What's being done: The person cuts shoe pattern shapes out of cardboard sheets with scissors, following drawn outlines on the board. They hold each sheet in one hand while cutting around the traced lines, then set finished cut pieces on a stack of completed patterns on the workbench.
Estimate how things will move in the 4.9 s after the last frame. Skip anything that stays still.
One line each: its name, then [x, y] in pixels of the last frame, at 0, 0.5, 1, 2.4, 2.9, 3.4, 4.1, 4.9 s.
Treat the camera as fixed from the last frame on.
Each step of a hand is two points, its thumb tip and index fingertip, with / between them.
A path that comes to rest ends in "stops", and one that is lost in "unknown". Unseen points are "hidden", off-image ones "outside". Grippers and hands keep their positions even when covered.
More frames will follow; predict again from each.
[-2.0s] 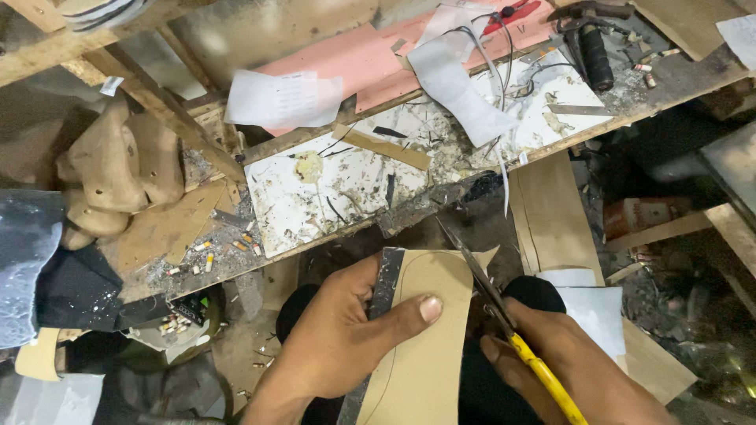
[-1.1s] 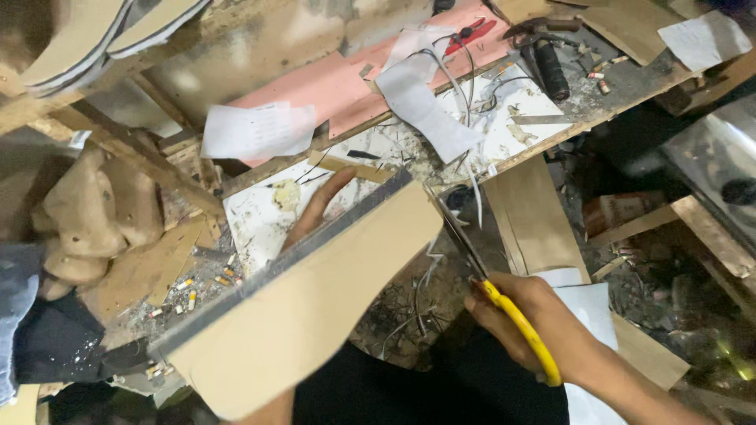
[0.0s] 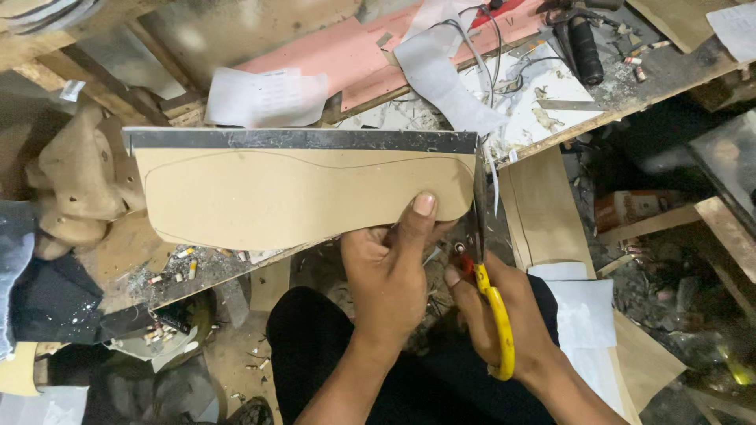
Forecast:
yellow and red handled scissors: [481, 266] [490, 263] [493, 270] [486, 293] [484, 297] [486, 296] [496, 305] [475, 264]
tan cardboard insole piece with white backing: [307, 192] [302, 165] [296, 124] [356, 139] [387, 153] [389, 168] [415, 232] [422, 257]
left hand: [425, 198]/[432, 186] [434, 209]/[434, 193] [423, 211]/[424, 193] [419, 259]/[428, 226] [424, 229]/[419, 203] [431, 234]/[425, 209] [427, 233]/[429, 224] [409, 225]/[401, 209]
right hand: [452, 276]/[450, 274] [458, 275]/[456, 277] [469, 290]/[472, 290] [470, 311]/[483, 308] [465, 322]/[469, 313] [462, 316]/[465, 301] [459, 317]/[453, 300] [465, 312]/[465, 295]

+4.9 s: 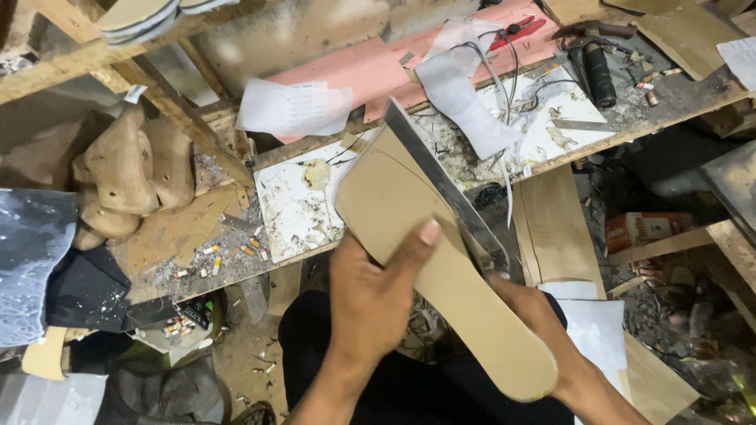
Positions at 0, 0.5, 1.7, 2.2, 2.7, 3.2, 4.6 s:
yellow and red handled scissors: [487, 274] [489, 301] [490, 305] [485, 302] [501, 313] [529, 323] [486, 319]
tan cardboard insole piece with white backing: [439, 260] [441, 283] [438, 314] [434, 336] [418, 347] [384, 353] [398, 184]
left hand: [428, 229]/[420, 215] [432, 240]/[432, 227] [431, 242]/[434, 217] [440, 251]/[448, 238] [450, 270]/[456, 263] [451, 287]/[452, 280] [416, 264]/[393, 237]
right hand: [476, 320]/[476, 305] [472, 326]/[465, 302] [479, 327]/[472, 312] [470, 326]/[458, 299] [481, 334]/[482, 319] [529, 351]/[533, 335] [460, 338]/[455, 329]

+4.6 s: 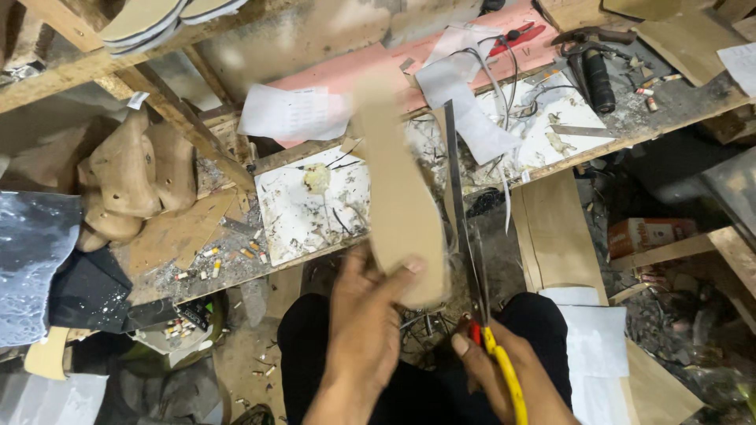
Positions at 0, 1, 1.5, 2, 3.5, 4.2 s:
yellow and red handled scissors: [484, 325] [490, 342] [491, 344] [489, 346] [496, 315] [504, 324]
tan cardboard insole piece with white backing: [396, 189] [309, 230] [313, 209] [312, 205] [432, 331] [421, 311]
left hand: [413, 269]/[391, 241] [436, 281]/[399, 247] [426, 279]/[397, 239] [419, 281]/[389, 236] [445, 297]/[444, 279] [438, 306]/[437, 280]
right hand: [458, 344]/[454, 335] [458, 347]/[449, 306] [465, 355]/[453, 317] [472, 363]/[458, 332] [487, 374]/[503, 280] [501, 367]/[522, 305]

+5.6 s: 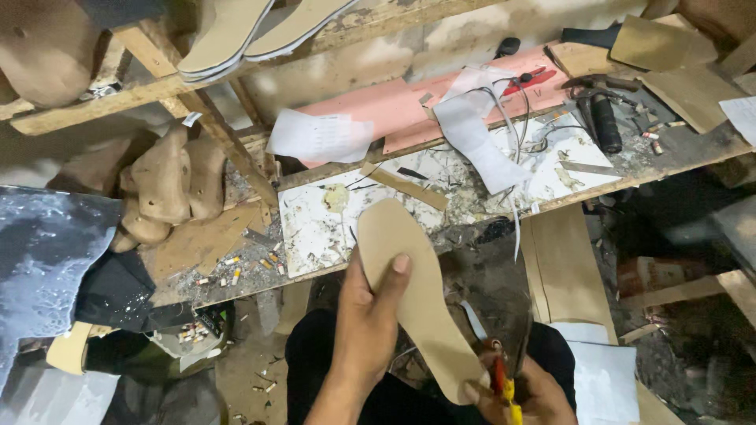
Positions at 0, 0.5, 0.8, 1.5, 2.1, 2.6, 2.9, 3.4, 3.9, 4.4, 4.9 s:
yellow and red handled scissors: [508, 372] [506, 338] [512, 354] [513, 362] [534, 296] [515, 296] [503, 306] [527, 316] [518, 315] [498, 330] [522, 313]
tan cardboard insole piece with white backing: [422, 301] [436, 359] [430, 350] [435, 347] [403, 268] [421, 217] [455, 333] [473, 329] stops
left hand: [403, 260]/[402, 241] [454, 307]/[454, 284] [451, 354]/[453, 329] [447, 361]/[451, 342] [354, 230]/[341, 212] [423, 295]/[419, 275] [418, 293]/[421, 260] [386, 274]/[388, 252] [403, 271]/[402, 276] [450, 310]/[461, 287] [369, 247]/[359, 227]
right hand: [470, 383]/[482, 349] [487, 360]/[498, 324] [533, 414]/[539, 321] [536, 421]/[537, 348] [516, 339]/[536, 313] [492, 319]/[481, 305] [467, 338]/[476, 332] [480, 349]/[497, 334] [475, 344]/[487, 328] [469, 360]/[477, 335] [477, 343]/[492, 328]

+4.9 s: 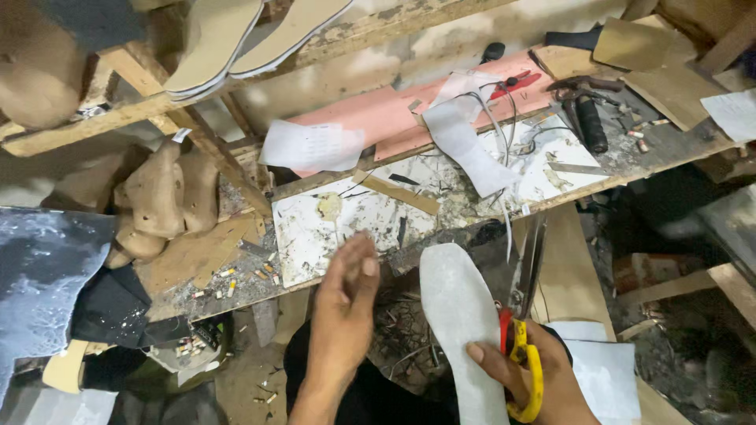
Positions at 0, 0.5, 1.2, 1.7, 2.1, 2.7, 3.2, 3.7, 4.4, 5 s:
yellow and red handled scissors: [519, 313] [579, 286] [508, 200] [552, 179] [620, 311] [706, 281] [492, 382] [479, 380] [485, 381] [488, 386]
tan cardboard insole piece with white backing: [467, 331] [462, 211] [225, 47] stops
tan cardboard sheet with traced sole outline and white backing: [467, 146] [467, 146] [467, 146] [495, 135] [469, 259] [519, 306] [323, 218] [369, 222] [345, 225] [348, 230]
left hand: [363, 254]/[353, 234] [425, 303]/[419, 264] [399, 266]/[393, 224] [406, 320]/[391, 286] [439, 252]/[436, 248] [445, 314]/[439, 280] [380, 259]/[350, 225] [426, 308]/[406, 276] [425, 318]/[400, 280] [428, 319]/[400, 276]
right hand: [475, 345]/[490, 330] [531, 309]/[529, 304] [490, 226]/[523, 206] [527, 191]/[552, 180] [565, 329]/[573, 310] [642, 303]/[655, 274] [480, 397]/[476, 381] [468, 367]/[451, 371] [466, 389]/[460, 365] [480, 396]/[474, 372]

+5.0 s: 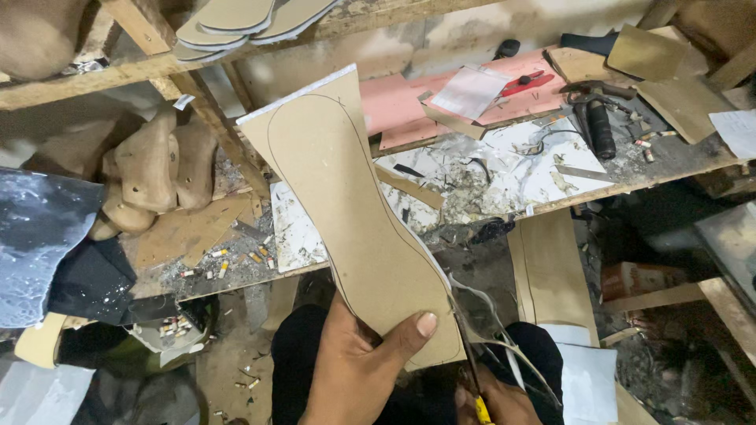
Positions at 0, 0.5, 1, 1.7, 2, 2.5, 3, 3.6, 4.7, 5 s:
yellow and red handled scissors: [475, 384] [475, 377] [476, 380] [466, 380] [468, 382] [472, 376] [467, 379] [472, 354] [449, 330] [440, 336]
tan cardboard sheet with traced sole outline and white backing: [354, 218] [381, 255] [385, 261] [373, 260] [396, 280] [404, 288] [396, 300] [426, 299] [436, 333] [425, 339]
left hand: [428, 315]/[400, 269] [440, 327]/[422, 290] [429, 331]/[407, 274] [389, 289]/[380, 262] [416, 311]/[397, 269] [429, 322]/[409, 280] [409, 303]/[407, 284] [417, 277]/[419, 272] [415, 301]/[417, 295] [397, 282]/[398, 270]
right hand: [466, 393]/[461, 369] [456, 395]/[453, 343] [469, 393]/[458, 372] [460, 373]/[449, 377] [453, 386]/[440, 358] [471, 390]/[451, 347] [464, 393]/[454, 372] [448, 349]/[429, 331] [444, 377]/[433, 330] [445, 378]/[433, 356]

